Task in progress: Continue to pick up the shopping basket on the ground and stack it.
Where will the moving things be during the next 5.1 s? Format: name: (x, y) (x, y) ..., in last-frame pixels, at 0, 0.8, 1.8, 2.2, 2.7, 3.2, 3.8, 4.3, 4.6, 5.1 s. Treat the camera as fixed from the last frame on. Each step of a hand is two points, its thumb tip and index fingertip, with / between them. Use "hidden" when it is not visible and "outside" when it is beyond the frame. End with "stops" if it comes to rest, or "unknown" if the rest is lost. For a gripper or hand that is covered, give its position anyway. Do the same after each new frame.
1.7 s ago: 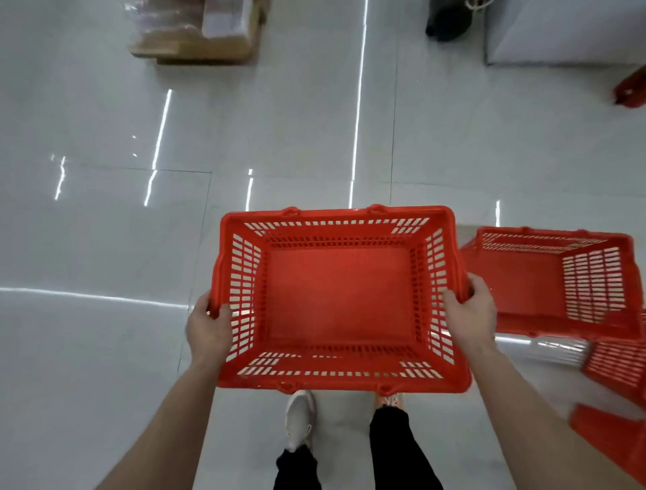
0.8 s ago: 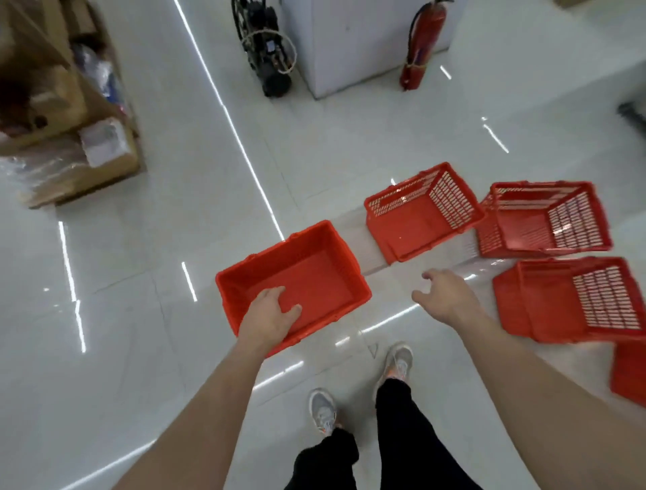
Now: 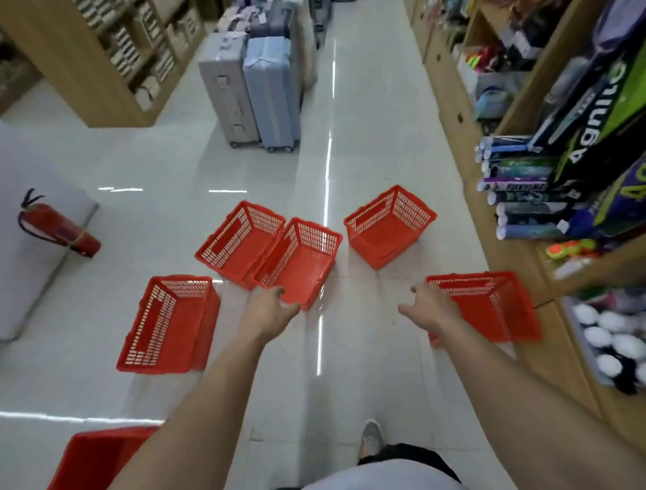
red shopping basket: (390, 225) (390, 225) (384, 221) (384, 208) (358, 154) (305, 186) (224, 379) outside outside outside
left hand: (300, 305)/(286, 297) (380, 179)/(368, 180) (358, 233)/(347, 235) (352, 222)/(345, 220) (310, 173)/(300, 174) (276, 253)/(257, 258) outside outside outside outside
right hand: (399, 308)/(413, 292) (451, 191)/(464, 193) (412, 203)/(418, 202) (414, 192)/(418, 192) (396, 133)/(398, 136) (312, 148)/(315, 149) (184, 291)/(186, 288) (62, 393)/(68, 389) (25, 429)/(34, 424) (45, 438)/(50, 440)

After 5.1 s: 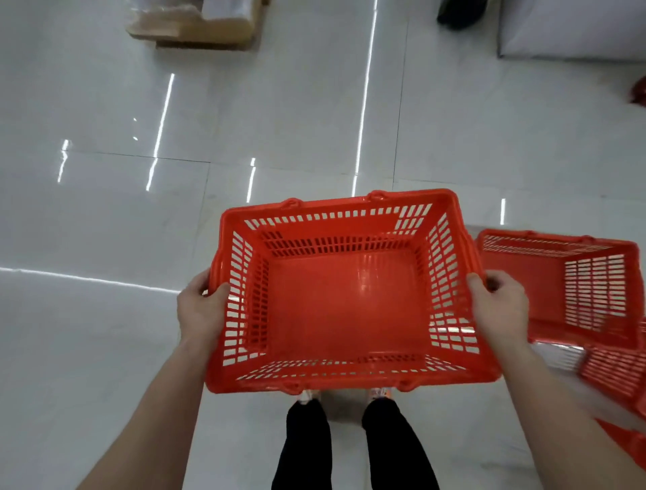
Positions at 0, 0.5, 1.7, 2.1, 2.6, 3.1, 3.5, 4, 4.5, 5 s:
red shopping basket: (348, 293) (336, 296) (328, 272) stops
left hand: (228, 284)/(224, 270) (243, 289)/(229, 275) unknown
right hand: (472, 276)/(472, 288) (431, 317)/(442, 306) outside unknown

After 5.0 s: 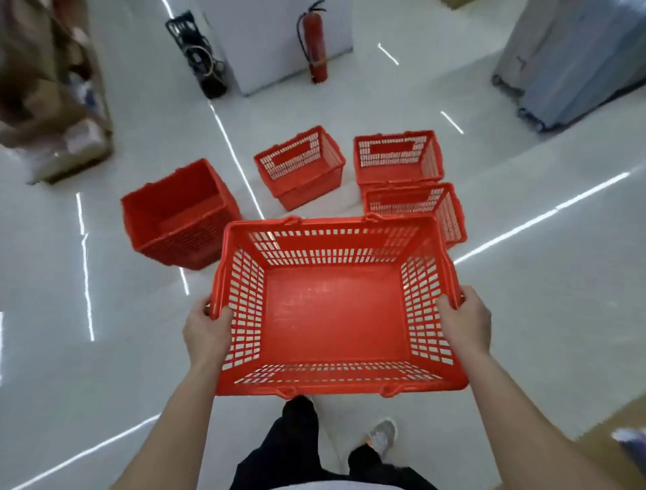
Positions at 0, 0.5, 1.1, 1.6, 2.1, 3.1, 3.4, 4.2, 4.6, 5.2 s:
red shopping basket: (337, 308) (147, 229) (118, 153) (149, 174) (191, 173) stops
red shopping basket: (419, 205) (419, 205) (419, 205) (419, 205) (419, 205) (419, 205) (419, 205) (419, 205) (419, 205) (417, 218)
left hand: (227, 305)/(219, 294) (44, 270)/(40, 269) (46, 187)/(39, 192) (99, 203)/(92, 206) (126, 192)/(122, 193) (275, 156)/(283, 147) (326, 166)/(329, 156) (413, 152)/(403, 152) (392, 197)/(377, 195) (371, 214)/(364, 212)
right hand: (443, 296)/(444, 294) (232, 179)/(235, 177) (184, 123)/(184, 124) (196, 152)/(196, 151) (202, 169)/(216, 164) (338, 212)/(371, 223) (394, 222)/(428, 234) (492, 170)/(509, 172) (462, 200)/(472, 201) (460, 204)/(465, 201)

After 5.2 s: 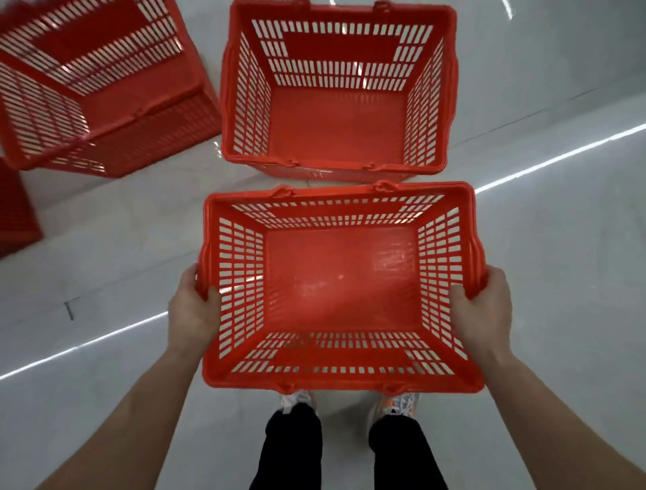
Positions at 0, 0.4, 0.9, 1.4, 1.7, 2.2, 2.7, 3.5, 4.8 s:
red shopping basket: (341, 287) (114, 452) hidden hidden hidden outside outside outside outside
left hand: (214, 278)/(203, 263) outside unknown
right hand: (455, 282)/(471, 270) (280, 410)/(301, 297) unknown

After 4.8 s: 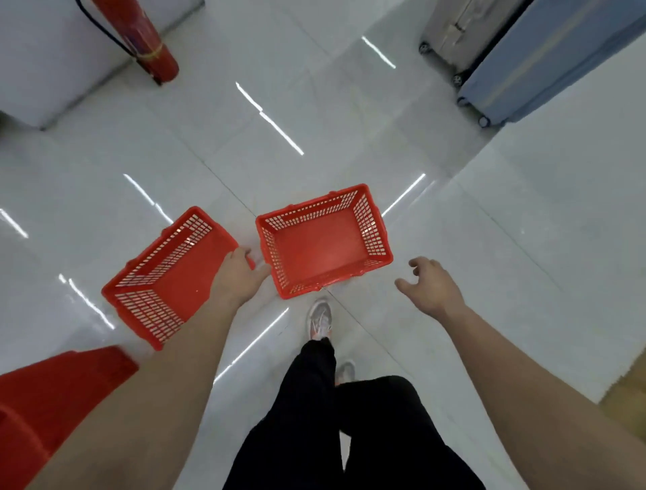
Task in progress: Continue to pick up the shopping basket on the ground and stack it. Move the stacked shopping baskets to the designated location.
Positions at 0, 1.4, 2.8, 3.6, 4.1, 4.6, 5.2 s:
red shopping basket: (324, 240) (282, 301) outside outside outside stops
left hand: (271, 264)/(248, 251) (186, 430)/(154, 422) outside outside outside outside (105, 324)/(85, 327)
right hand: (396, 283)/(412, 266) (347, 205)/(342, 194) outside outside outside outside/(19, 388) (201, 255)/(218, 238)

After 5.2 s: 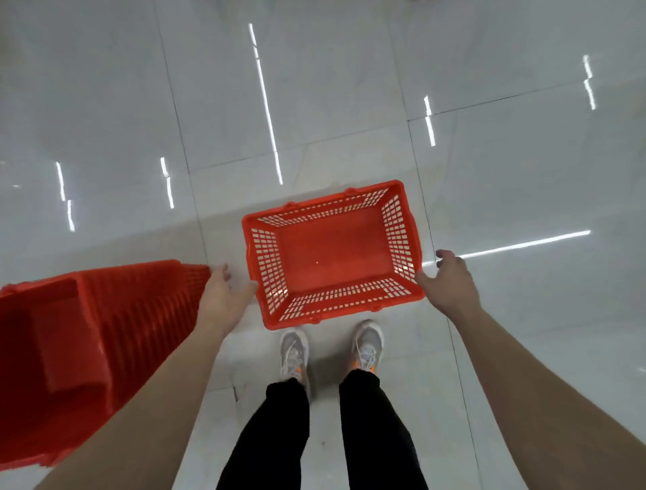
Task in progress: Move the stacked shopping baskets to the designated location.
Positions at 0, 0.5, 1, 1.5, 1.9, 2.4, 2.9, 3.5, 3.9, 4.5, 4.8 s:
red shopping basket: (332, 254) (331, 259) (128, 378) outside outside outside outside outside outside (44, 297) (84, 221)
stack of red shopping baskets: (91, 349) (91, 349) (91, 349) (91, 349) (91, 349) (91, 349) (91, 349) (89, 314) (95, 307) (140, 243) (169, 190)
left hand: (255, 285)/(225, 269) (256, 277)/(245, 269) outside outside outside outside outside outside outside outside outside
right hand: (413, 271)/(438, 255) (401, 250)/(417, 245) (301, 305)/(325, 276) outside outside (6, 446)/(38, 403) (73, 486)/(116, 447) (86, 466)/(108, 440) (68, 458)/(120, 418) (114, 376)/(173, 343) (149, 300)/(208, 270)

